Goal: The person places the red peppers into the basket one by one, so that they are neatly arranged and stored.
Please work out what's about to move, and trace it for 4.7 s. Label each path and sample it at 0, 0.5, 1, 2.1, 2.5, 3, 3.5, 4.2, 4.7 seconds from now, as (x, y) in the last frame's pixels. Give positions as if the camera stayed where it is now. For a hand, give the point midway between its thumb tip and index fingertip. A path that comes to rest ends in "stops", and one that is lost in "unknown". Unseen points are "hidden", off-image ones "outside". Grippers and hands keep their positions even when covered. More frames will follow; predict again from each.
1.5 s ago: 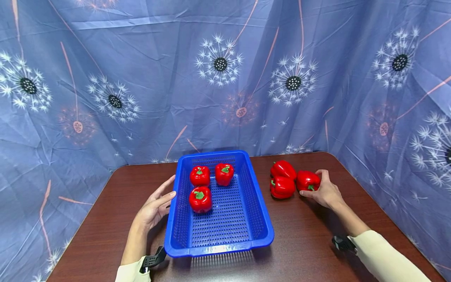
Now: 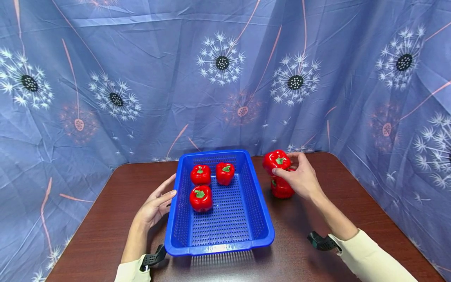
red bell pepper: (277, 163) (245, 169) (232, 181) (229, 188) stops
right hand: (286, 162) (252, 168) (240, 179) (235, 186) (234, 188) (234, 188) (235, 187) (259, 167) (279, 175)

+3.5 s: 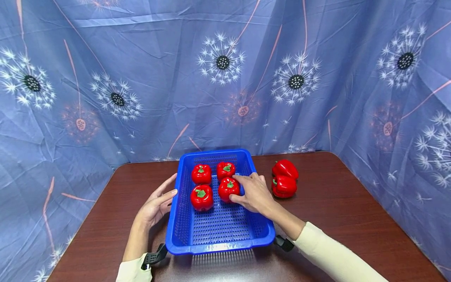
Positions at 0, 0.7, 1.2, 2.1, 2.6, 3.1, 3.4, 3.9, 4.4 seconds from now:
red bell pepper: (285, 186) (285, 186) (285, 186) (281, 185) (283, 186) (284, 186) (283, 183) (278, 172) (256, 166)
right hand: (235, 186) (259, 167) (279, 174) (282, 183) (286, 184) (288, 181) (289, 177) (283, 166) (261, 162)

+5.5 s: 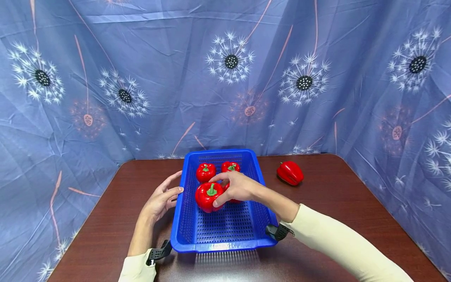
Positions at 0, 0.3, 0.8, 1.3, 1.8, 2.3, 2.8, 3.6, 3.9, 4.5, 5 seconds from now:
red bell pepper: (210, 197) (206, 206) (204, 215) (206, 220) stops
right hand: (215, 195) (211, 204) (208, 212) (210, 218) (211, 220) (213, 221) (212, 221) (233, 180) (251, 167) (285, 151) (293, 157)

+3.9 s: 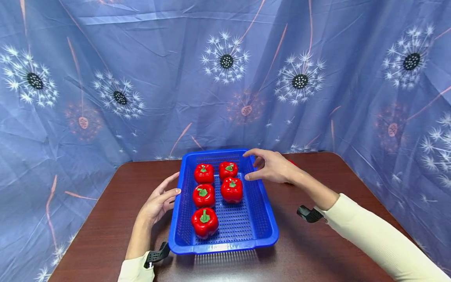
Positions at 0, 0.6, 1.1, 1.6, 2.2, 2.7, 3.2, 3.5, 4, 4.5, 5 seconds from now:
red bell pepper: (287, 172) (287, 172) (287, 172) (287, 171) (287, 171) (285, 166) (277, 164) (271, 162) (255, 166) (241, 188) (236, 201)
right hand: (248, 167) (282, 151) (290, 156) (290, 161) (291, 163) (291, 160) (282, 160) (276, 157) (259, 162) (246, 185) (241, 201)

